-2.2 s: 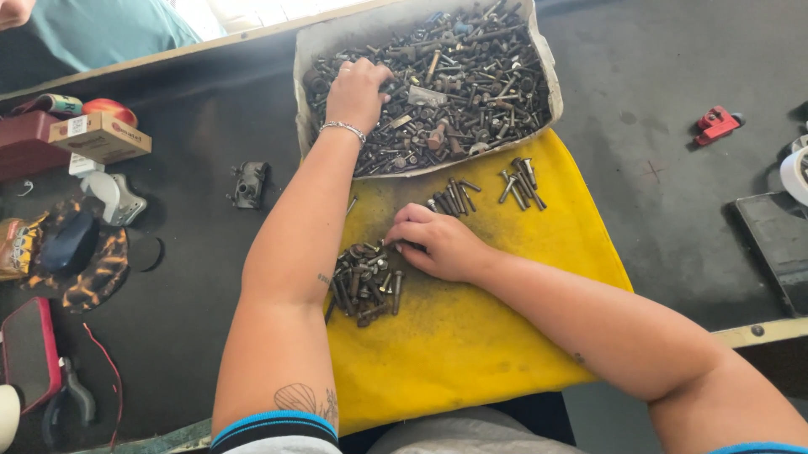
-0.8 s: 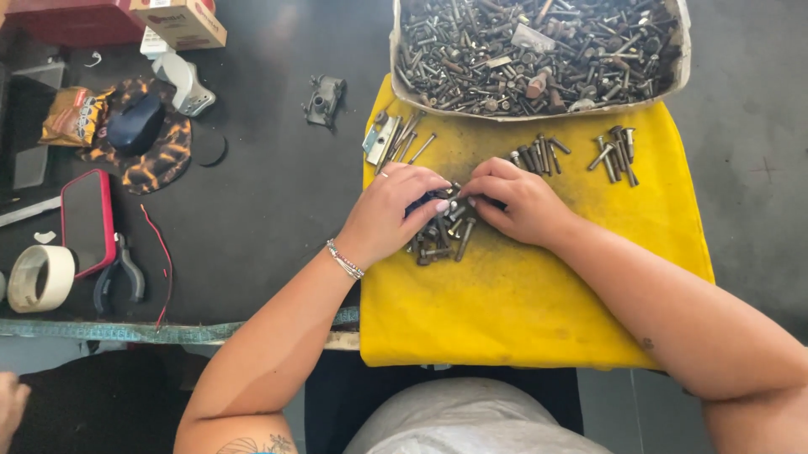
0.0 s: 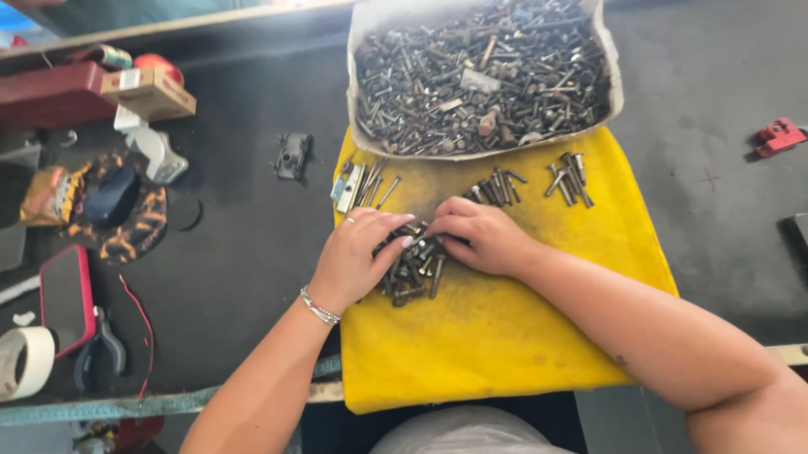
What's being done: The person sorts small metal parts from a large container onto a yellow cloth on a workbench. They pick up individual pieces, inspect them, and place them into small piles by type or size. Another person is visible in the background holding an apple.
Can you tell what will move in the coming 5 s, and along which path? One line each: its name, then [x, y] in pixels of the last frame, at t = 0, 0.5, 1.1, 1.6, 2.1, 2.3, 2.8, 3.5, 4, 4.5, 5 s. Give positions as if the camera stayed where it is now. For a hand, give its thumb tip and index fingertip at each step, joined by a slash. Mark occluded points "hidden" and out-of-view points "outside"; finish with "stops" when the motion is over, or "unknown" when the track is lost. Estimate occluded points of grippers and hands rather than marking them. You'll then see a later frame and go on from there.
short dark bolt: hidden hidden hidden hidden hidden hidden hidden [399, 53] [386, 242] hidden hidden
left hand: [407, 241]/[411, 218] [419, 259]/[424, 226] [408, 238]/[412, 216] [418, 253]/[419, 241] [414, 255]/[419, 237] [399, 216]/[406, 198] [389, 55]/[399, 58] [395, 42]/[381, 57] [392, 250]/[387, 243] [410, 288]/[405, 261] [505, 333]/[508, 313]

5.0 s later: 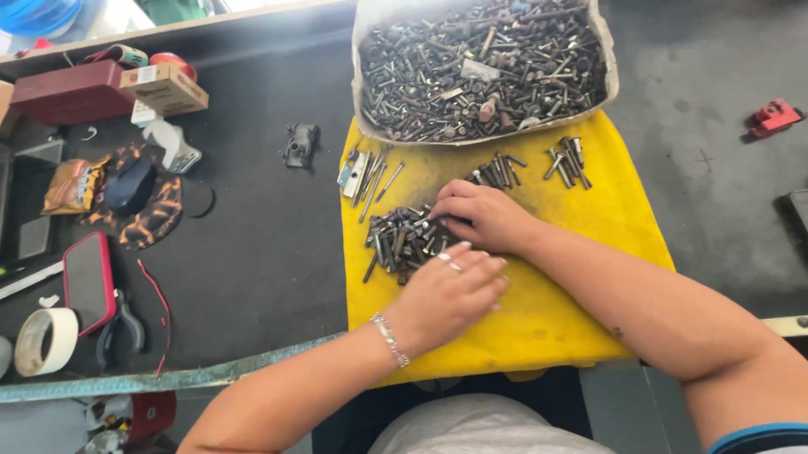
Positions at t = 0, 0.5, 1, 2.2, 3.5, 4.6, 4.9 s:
steel hex bolt: hidden hidden hidden hidden [564, 76] [479, 122] [418, 254]
left hand: [505, 303]/[507, 284] [505, 293]/[503, 271] [493, 321]/[518, 290] [409, 178]/[413, 169] [407, 186]/[413, 168] stops
right hand: [442, 219]/[434, 214] [478, 167]/[468, 160] [520, 90]/[531, 62] [439, 231]/[433, 217] [568, 86]/[566, 67] [483, 141]/[473, 126] [424, 272]/[418, 258]

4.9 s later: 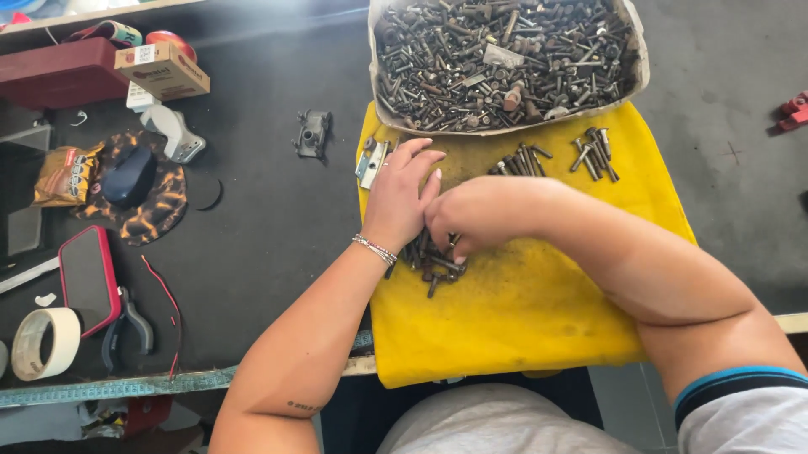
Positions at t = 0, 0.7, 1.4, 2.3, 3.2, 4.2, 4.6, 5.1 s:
large rusty bolt: [513, 97] [511, 97] [519, 71] [699, 44] hidden [639, 103] stops
short dark bolt: hidden hidden hidden hidden hidden [521, 108] [472, 138] [464, 186]
left hand: [435, 173]/[442, 157] [436, 173]/[440, 158] [437, 173]/[442, 161] [438, 175]/[443, 163] [437, 175]/[442, 163] [437, 175]/[442, 163] [460, 182]/[449, 150] [468, 191]/[449, 194]
right hand: [458, 265]/[450, 250] [527, 101]/[521, 75] [525, 58]/[525, 56] [714, 3]/[724, 15] [569, 71]/[561, 67] [517, 116]/[521, 101] [480, 145]/[477, 130] [487, 107]/[490, 101]

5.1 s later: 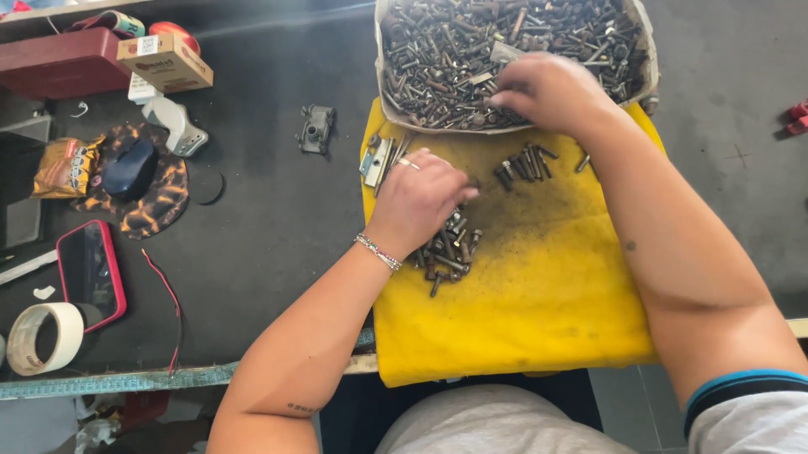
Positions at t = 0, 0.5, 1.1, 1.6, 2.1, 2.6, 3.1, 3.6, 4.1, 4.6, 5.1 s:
dark hex bolt: hidden hidden [509, 94] [466, 173] [484, 246] hidden hidden hidden hidden hidden hidden
dark hex bolt: hidden hidden hidden hidden hidden hidden hidden [476, 84] [450, 173] [477, 235] hidden
left hand: [477, 189]/[457, 191] [477, 246]/[476, 235] [479, 214]/[485, 183] [467, 177]/[469, 155] [483, 257]/[478, 243] [492, 272]/[478, 255] [494, 271]/[495, 247] [492, 221]/[484, 208] [470, 186]/[461, 179] [471, 239]/[474, 230] [472, 237]/[478, 222]
right hand: [497, 105]/[500, 98] [509, 106]/[514, 97] [506, 101]/[508, 96] [473, 173]/[465, 163] [506, 86]/[499, 66] [503, 101]/[505, 96] [476, 90]/[487, 91] [470, 90]/[478, 86] [466, 168]/[458, 154] [507, 91]/[508, 80] [486, 125]/[473, 115]

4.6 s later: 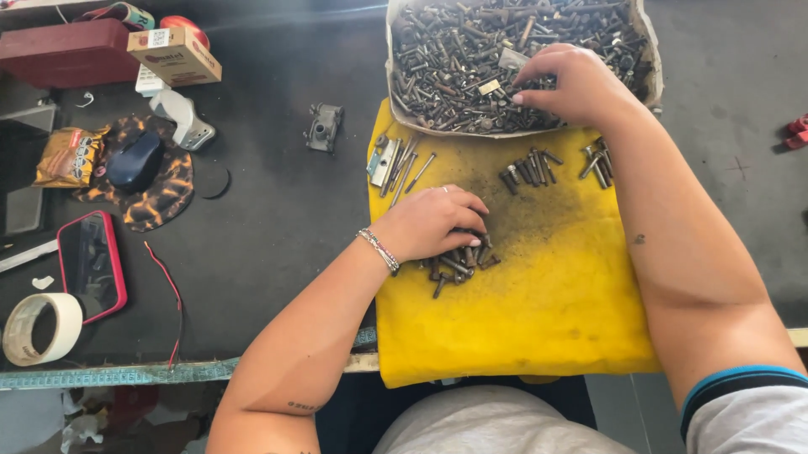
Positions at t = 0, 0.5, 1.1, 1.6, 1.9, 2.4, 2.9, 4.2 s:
right hand: [518, 97]/[518, 86] [495, 129]/[482, 119] [497, 98]/[498, 102] [541, 99]/[552, 88] [547, 90]/[551, 84] [503, 112]/[493, 104] [498, 108]/[500, 95] [469, 116]/[467, 107]

